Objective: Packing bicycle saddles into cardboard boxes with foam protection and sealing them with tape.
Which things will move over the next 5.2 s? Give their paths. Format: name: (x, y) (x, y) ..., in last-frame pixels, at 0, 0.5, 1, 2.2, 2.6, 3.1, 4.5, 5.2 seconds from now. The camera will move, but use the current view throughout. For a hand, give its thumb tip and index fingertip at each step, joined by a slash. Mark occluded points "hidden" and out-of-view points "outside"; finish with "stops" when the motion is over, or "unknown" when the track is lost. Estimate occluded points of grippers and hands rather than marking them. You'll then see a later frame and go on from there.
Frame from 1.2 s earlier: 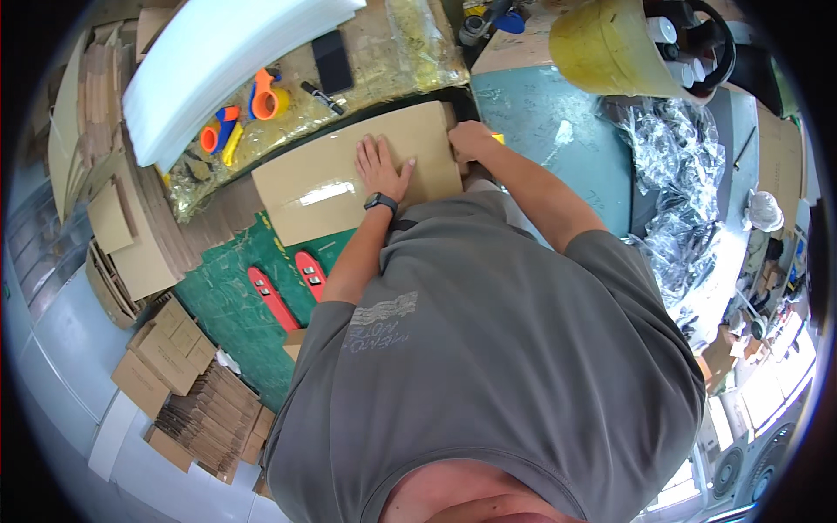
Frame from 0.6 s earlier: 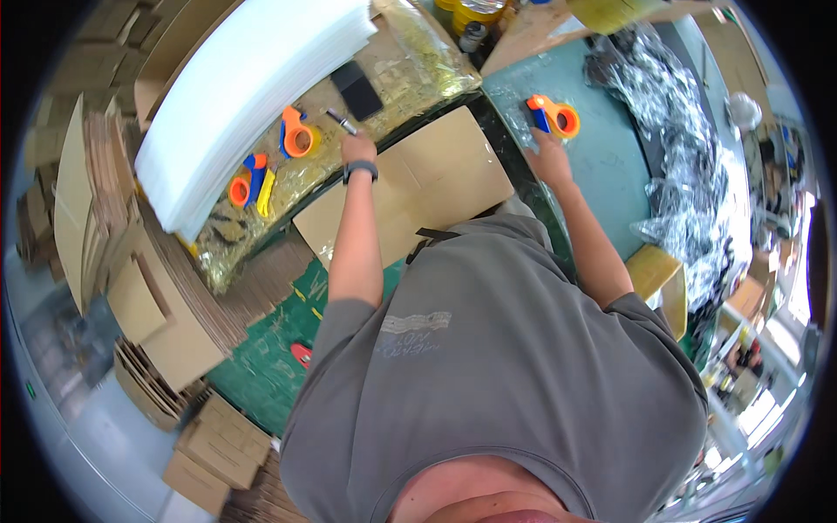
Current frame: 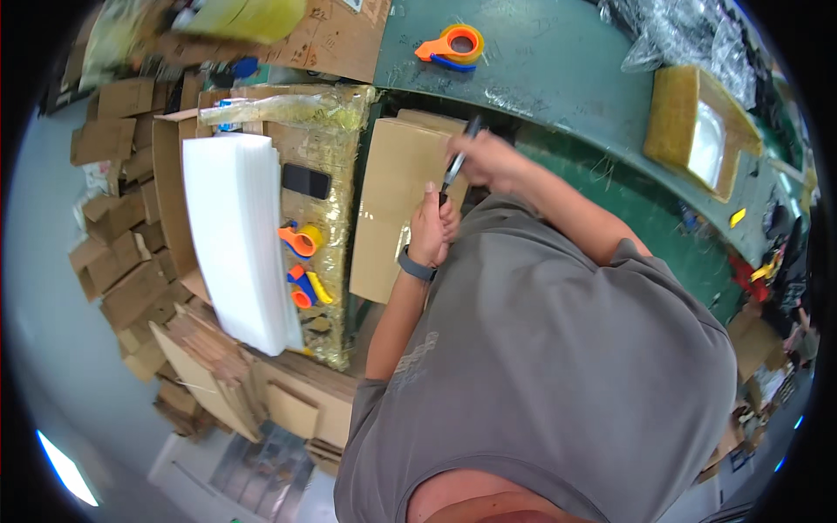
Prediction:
black marker pen: (459, 156) (451, 105) (416, 108) (424, 115) (431, 115) (433, 116) (436, 116) (445, 119)
black marker cap: (441, 200) (375, 147) stops
left hand: (428, 185)/(440, 215) (379, 139)/(361, 144) stops
right hand: (452, 135)/(456, 151) (444, 99)/(434, 108) (405, 109)/(401, 117) (414, 114)/(413, 122) (420, 115)/(418, 122) (423, 115)/(421, 122) (426, 114)/(425, 123) (433, 120)/(434, 129)

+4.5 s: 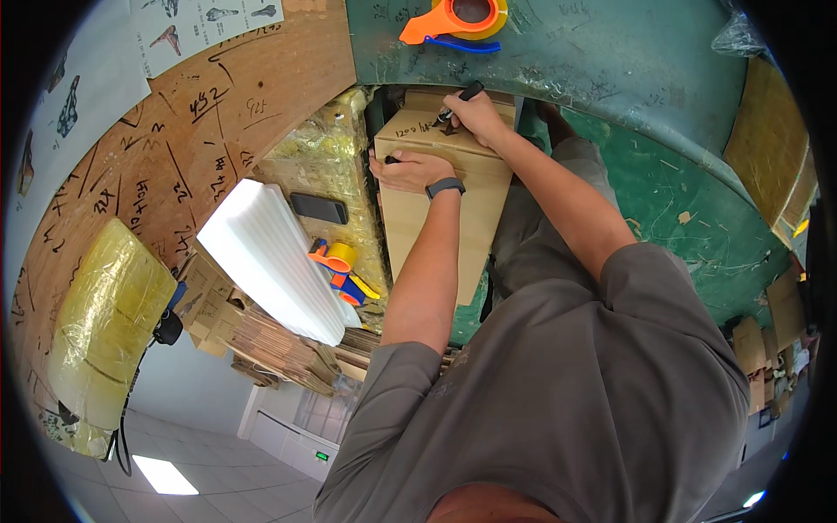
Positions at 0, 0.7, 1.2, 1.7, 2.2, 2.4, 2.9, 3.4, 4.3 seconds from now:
black marker pen: (456, 105) (469, 105) (474, 104) (476, 104) (483, 103) (485, 102) (459, 196) (407, 299) hidden
black marker cap: (392, 160) (393, 159) (391, 161) (391, 161) (391, 161) (394, 157) (400, 222) (421, 312) hidden
left hand: (393, 151)/(372, 157) (393, 151)/(371, 157) (392, 151)/(373, 158) (392, 152)/(371, 158) (393, 152)/(372, 159) (394, 150)/(373, 157) (398, 232)/(400, 205) (416, 320)/(434, 311) (416, 268)/(430, 260)
right hand: (443, 98)/(444, 109) (455, 104)/(457, 113) (463, 102)/(468, 115) (462, 103)/(472, 113) (467, 101)/(478, 109) (471, 102)/(480, 108) (447, 182)/(432, 199) (392, 302)/(411, 303) (430, 96)/(443, 88)

